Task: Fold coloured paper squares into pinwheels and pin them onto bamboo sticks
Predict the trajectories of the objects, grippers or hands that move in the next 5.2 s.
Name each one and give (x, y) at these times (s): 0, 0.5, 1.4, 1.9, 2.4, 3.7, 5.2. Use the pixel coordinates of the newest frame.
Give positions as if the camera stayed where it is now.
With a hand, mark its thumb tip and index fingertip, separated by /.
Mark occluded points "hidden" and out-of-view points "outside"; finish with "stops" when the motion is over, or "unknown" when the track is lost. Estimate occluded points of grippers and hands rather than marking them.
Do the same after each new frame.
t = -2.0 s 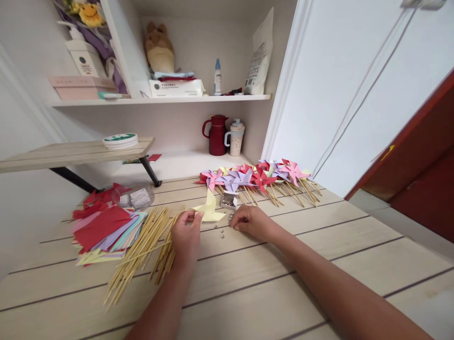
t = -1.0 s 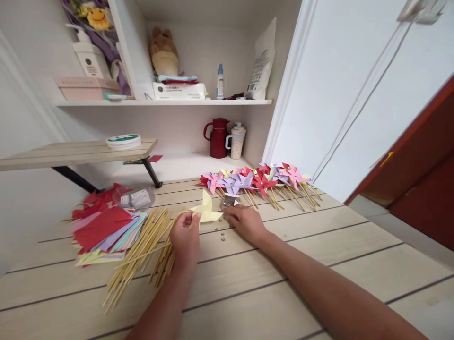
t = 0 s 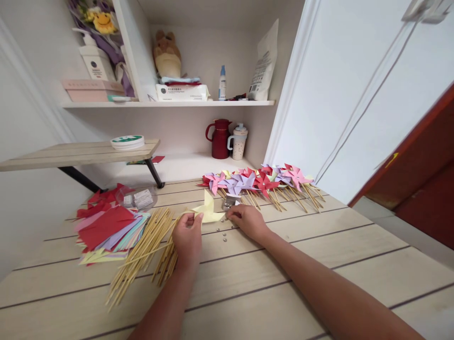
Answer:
right hand: (232, 217)/(227, 219) (230, 217)/(226, 218) (234, 219)/(228, 220) (237, 215)/(229, 217) (244, 219)/(238, 221) (241, 215)/(236, 218) (229, 221)/(229, 223)

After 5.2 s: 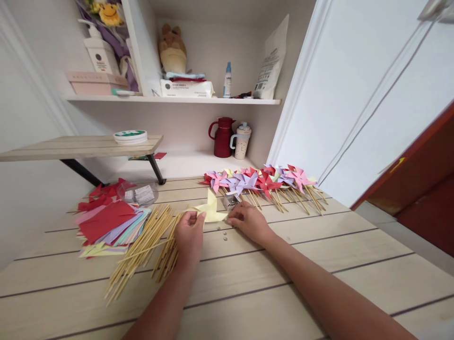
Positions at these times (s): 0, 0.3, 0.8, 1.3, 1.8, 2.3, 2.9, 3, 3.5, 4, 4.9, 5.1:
yellow paper pinwheel: (211, 211) (211, 210) (211, 211) (211, 211) (211, 211) (212, 211) (211, 209) (213, 211) (226, 213) (230, 214) (227, 210) (227, 209)
left hand: (205, 213)/(202, 217) (204, 213)/(202, 217) (204, 212)/(202, 217) (205, 213)/(202, 217) (205, 213)/(203, 218) (205, 213)/(203, 218) (205, 212)/(203, 216) (208, 213)/(206, 217) (218, 217)/(215, 223) (222, 219)/(219, 222) (219, 218)/(220, 219) (218, 218)/(220, 218)
right hand: (230, 220)/(230, 221) (233, 216)/(231, 222) (239, 218)/(234, 218) (239, 217)/(236, 218) (238, 217)/(234, 218) (235, 222)/(230, 222) (233, 214)/(231, 217) stops

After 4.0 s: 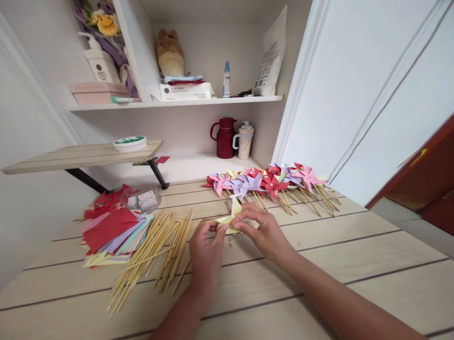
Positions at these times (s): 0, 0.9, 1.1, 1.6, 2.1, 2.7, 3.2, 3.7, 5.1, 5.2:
right hand: (234, 223)/(234, 228) (232, 221)/(232, 227) (232, 220)/(232, 225) (232, 219)/(235, 214) (232, 220)/(231, 221) (232, 219)/(230, 221) (232, 219)/(234, 223) stops

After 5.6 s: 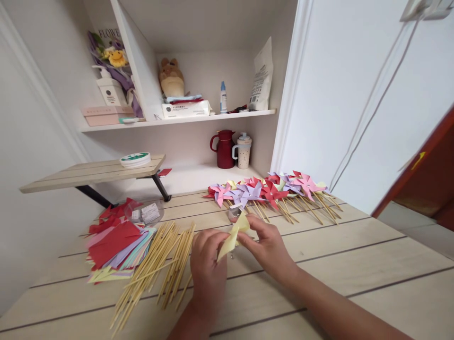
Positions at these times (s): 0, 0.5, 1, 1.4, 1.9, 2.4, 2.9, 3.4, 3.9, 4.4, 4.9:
yellow paper pinwheel: (234, 235) (238, 246) (235, 241) (235, 241) (235, 231) (236, 232) (238, 246) (238, 245) (237, 235) (239, 245) (243, 240)
left hand: (224, 241)/(231, 239) (230, 245)/(237, 243) (225, 241)/(230, 237) (226, 239)/(234, 238) (227, 234)/(229, 235) (225, 238)/(231, 238) (224, 246)/(236, 244) (228, 242)/(237, 242) (228, 236)/(229, 239) (224, 242)/(236, 243) (237, 245)/(241, 238)
right hand: (236, 233)/(233, 227) (241, 234)/(240, 238) (242, 234)/(239, 236) (241, 235)/(239, 236) (237, 232)/(239, 235) (237, 233)/(236, 232) (241, 236)/(239, 234) (244, 238)/(241, 240) (237, 234)/(239, 232) (242, 239)/(238, 241) (242, 232)/(243, 237)

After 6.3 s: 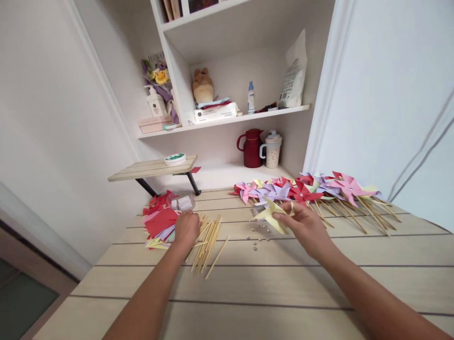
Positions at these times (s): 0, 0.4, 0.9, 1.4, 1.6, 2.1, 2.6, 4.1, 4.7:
yellow paper pinwheel: (271, 213) (269, 216) (268, 216) (267, 238) (269, 233) (271, 227) (271, 233) (268, 236) (267, 236)
bamboo stick: hidden hidden (227, 211) (245, 217) (249, 221) (244, 218) (257, 230) (265, 231) (266, 229)
left hand: (200, 223)/(198, 224) (195, 219)/(195, 224) (228, 207)/(231, 209) (249, 216)/(250, 217) (249, 218)/(256, 225) (247, 222)/(252, 222) (258, 238)/(263, 229) (255, 244)/(261, 235) (255, 243)/(262, 237)
right hand: (274, 214)/(280, 216) (272, 216)/(278, 219) (270, 216)/(276, 217) (277, 231)/(270, 233) (276, 226)/(270, 227) (279, 223)/(272, 222) (277, 225)/(274, 227) (280, 226)/(272, 227) (279, 228)/(272, 227)

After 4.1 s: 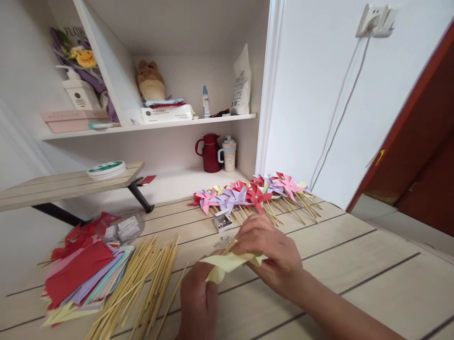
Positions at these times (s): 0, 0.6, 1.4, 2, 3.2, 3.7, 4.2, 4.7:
yellow paper pinwheel: (229, 263) (228, 263) (230, 258) (231, 265) (200, 219) (202, 219) (186, 222) (206, 199)
bamboo stick: (226, 251) (227, 249) hidden hidden (205, 266) (209, 267) (204, 253) (219, 231)
small metal pin: hidden hidden hidden hidden (200, 219) (202, 219) (186, 221) (206, 199)
left hand: (216, 273)/(223, 257) (216, 271)/(223, 260) (205, 273)/(218, 253) (204, 265)/(216, 261) (206, 243)/(212, 245) (207, 244)/(219, 247) (199, 242)/(208, 243) (195, 238)/(194, 227)
right hand: (241, 251)/(232, 256) (240, 254)/(232, 257) (237, 253)/(240, 257) (238, 258)/(235, 258) (247, 210)/(243, 215) (206, 281)/(209, 255) (211, 279)/(210, 269) (220, 252)/(222, 243)

